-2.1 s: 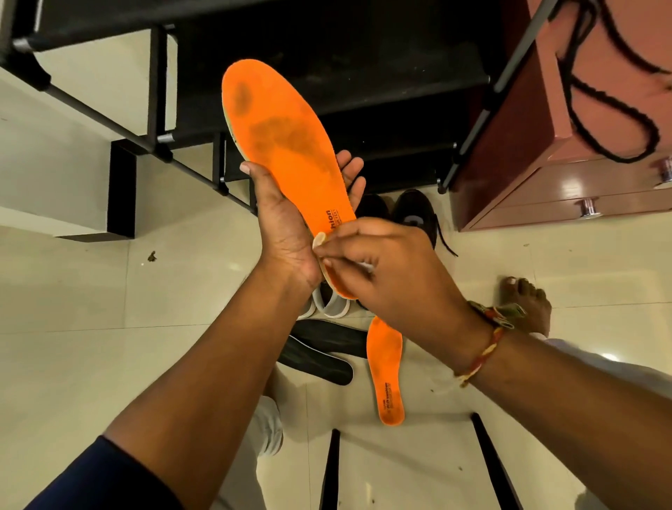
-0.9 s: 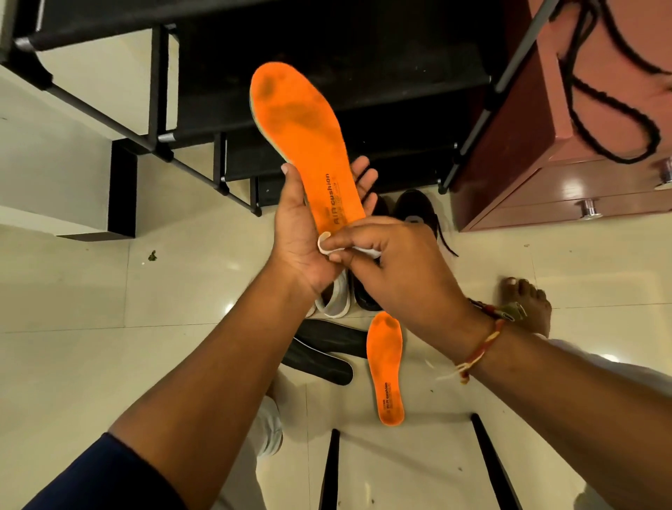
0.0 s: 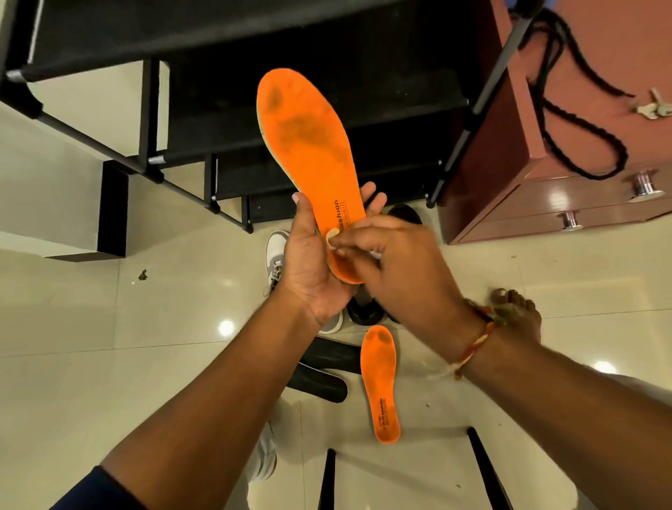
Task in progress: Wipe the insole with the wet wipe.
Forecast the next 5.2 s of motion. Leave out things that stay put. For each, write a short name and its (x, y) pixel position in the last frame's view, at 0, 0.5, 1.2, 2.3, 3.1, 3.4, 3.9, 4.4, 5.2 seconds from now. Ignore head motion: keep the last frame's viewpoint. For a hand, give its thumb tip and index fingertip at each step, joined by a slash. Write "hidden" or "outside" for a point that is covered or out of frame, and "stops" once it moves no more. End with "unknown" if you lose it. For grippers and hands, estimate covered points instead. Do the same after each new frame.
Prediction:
orange insole: (317, 171) (318, 173) (330, 193) (361, 197) (301, 176) (327, 180) (377, 195) (394, 228) (325, 375)
white wet wipe: (334, 239) (353, 224) (341, 235) (382, 200) (349, 237) (343, 234) (369, 204) (428, 162) (316, 309)
left hand: (299, 197)/(365, 197) (302, 195)/(367, 196) (312, 205)/(372, 211) (335, 207)/(385, 214) (278, 190)/(328, 187) (309, 199)/(365, 208) (357, 206)/(399, 222) (369, 234)/(398, 246) (241, 273)/(355, 270)
right hand: (344, 247)/(331, 236) (362, 230)/(351, 220) (349, 239)/(339, 231) (389, 204)/(380, 198) (355, 244)/(347, 234) (348, 243)/(339, 238) (375, 215)/(366, 206) (434, 161)/(427, 150) (331, 328)/(311, 314)

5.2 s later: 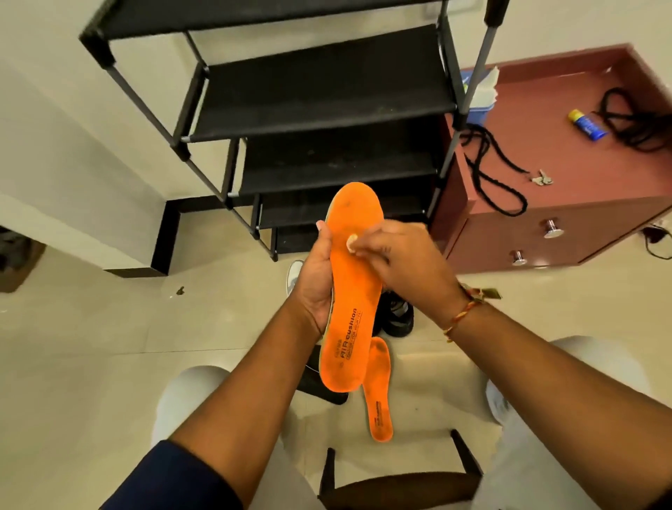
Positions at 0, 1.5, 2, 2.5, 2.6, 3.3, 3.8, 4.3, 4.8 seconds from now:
orange insole: (353, 286) (370, 305) (360, 314) (362, 311) (358, 307) (331, 277) (334, 304) (400, 360) (400, 376)
white wet wipe: (353, 243) (364, 252) (333, 269) (373, 242) (361, 276) (346, 319) (390, 293) (409, 318) (412, 325)
left hand: (321, 223)/(370, 235) (325, 250)/(380, 257) (310, 256)/(372, 258) (316, 255)/(373, 261) (310, 256)/(369, 258) (293, 245)/(338, 246) (319, 277)/(320, 284) (386, 360)/(385, 361) (391, 351)/(387, 352)
right hand: (360, 251)/(350, 247) (371, 260)/(364, 255) (340, 275)/(331, 270) (381, 249)/(374, 243) (369, 285)/(362, 278) (354, 327)/(347, 320) (389, 295)/(384, 292) (417, 315)/(406, 316) (419, 316)/(408, 319)

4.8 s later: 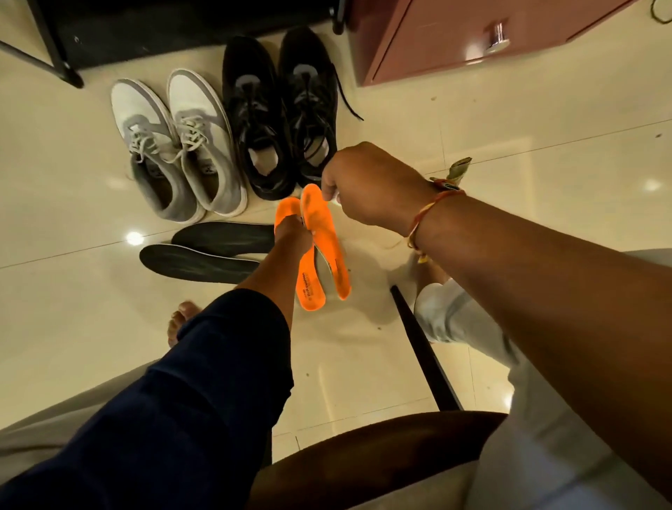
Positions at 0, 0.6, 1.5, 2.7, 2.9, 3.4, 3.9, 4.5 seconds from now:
black insole: (228, 238) (228, 238) (224, 242) outside hidden hidden hidden hidden
white wet wipe: (336, 198) (315, 190) (308, 199) hidden hidden hidden outside outside
left hand: (311, 219)/(307, 218) (277, 240)/(270, 232) (257, 257)/(257, 237) (159, 328)/(190, 368) outside/(2, 428) unknown
right hand: (348, 181)/(329, 185) (323, 188)/(302, 186) (309, 198)/(294, 189) (263, 343)/(259, 319) outside/(288, 495) outside unknown

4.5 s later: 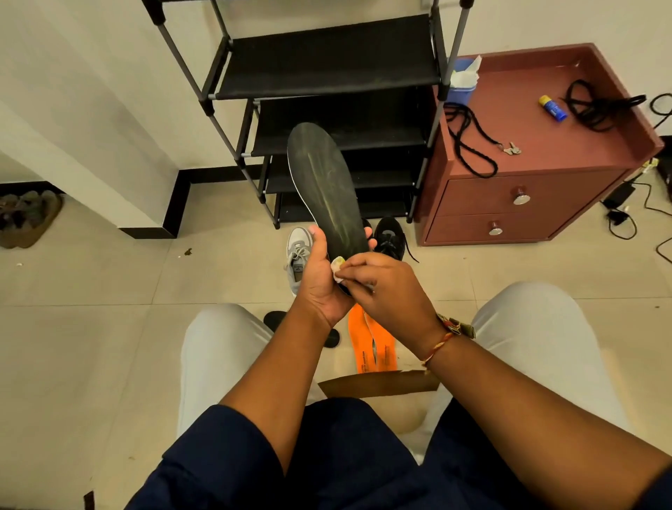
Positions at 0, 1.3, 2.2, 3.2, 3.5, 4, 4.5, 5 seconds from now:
black insole: (330, 205) (337, 204) (345, 209) (367, 216) (388, 233) (387, 231) (390, 233) (401, 249)
white wet wipe: (339, 268) (347, 253) (369, 244) (360, 249) (404, 219) (377, 232) (363, 240) (430, 209)
left hand: (320, 224)/(372, 239) (327, 229)/(381, 238) (329, 231)/(384, 235) (348, 241)/(391, 244) (364, 245)/(404, 256) (365, 244)/(403, 250) (371, 249)/(401, 257) (378, 252)/(416, 271)
right hand: (343, 281)/(336, 270) (362, 259)/(352, 252) (383, 250)/(375, 243) (369, 256)/(363, 250) (415, 224)/(410, 217) (386, 237)/(381, 233) (369, 250)/(361, 242) (436, 210)/(434, 205)

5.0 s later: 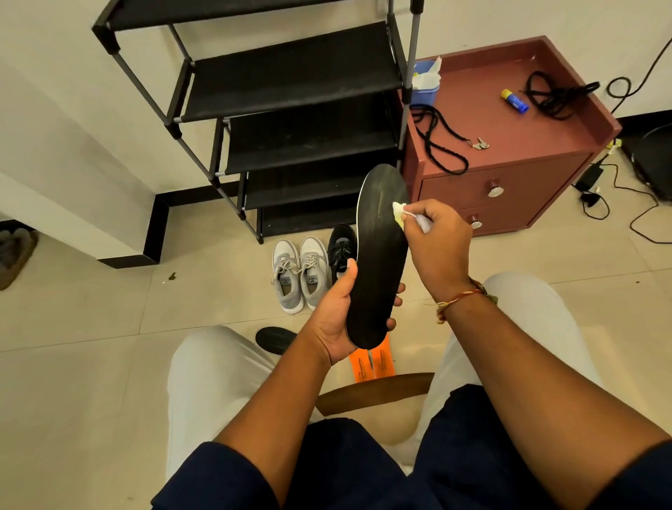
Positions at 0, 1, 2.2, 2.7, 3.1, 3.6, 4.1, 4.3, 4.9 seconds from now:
black insole: (378, 256) (354, 273) (357, 280) (357, 281) (373, 291) (369, 290) (361, 287) (363, 288) (355, 282)
white wet wipe: (402, 213) (360, 241) (343, 243) (330, 249) (396, 200) (357, 213) (347, 225) (357, 214) (370, 230)
left hand: (355, 261)/(396, 276) (333, 253)/(368, 252) (332, 251)/(369, 253) (336, 251)/(370, 255) (349, 254)/(393, 270) (351, 251)/(390, 263) (342, 248)/(383, 256) (345, 247)/(387, 260) (333, 247)/(379, 254)
right hand: (408, 213)/(406, 209) (370, 250)/(364, 238) (354, 248)/(347, 242) (335, 258)/(327, 251) (406, 204)/(402, 195) (371, 219)/(364, 209) (355, 238)/(347, 228) (372, 224)/(364, 215) (373, 238)/(371, 226)

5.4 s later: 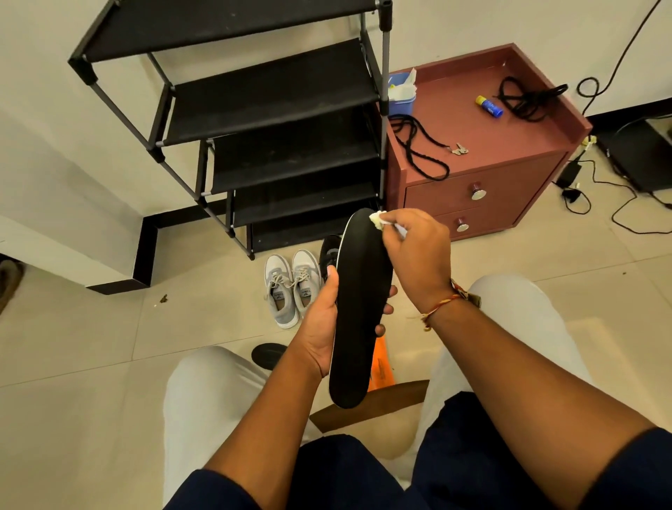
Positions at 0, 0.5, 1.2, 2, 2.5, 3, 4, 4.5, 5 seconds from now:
black insole: (360, 305) (354, 305) (345, 293) (347, 295) (337, 288) (362, 305) (329, 281) (251, 254) (293, 262)
white wet wipe: (379, 220) (331, 245) (358, 232) (368, 221) (346, 254) (361, 223) (308, 277) (293, 309) (313, 274)
left hand: (339, 266)/(388, 281) (343, 264)/(381, 276) (319, 261)/(368, 266) (317, 261)/(370, 272) (306, 259)/(355, 264) (346, 268)/(382, 281) (298, 253)/(347, 259) (211, 247)/(265, 226) (248, 245)/(305, 236)
right hand: (389, 220)/(384, 213) (344, 254)/(333, 247) (364, 242)/(359, 232) (379, 225)/(374, 216) (356, 255)/(350, 248) (374, 225)/(364, 219) (320, 284)/(305, 280) (309, 319)/(295, 313) (328, 280)/(317, 272)

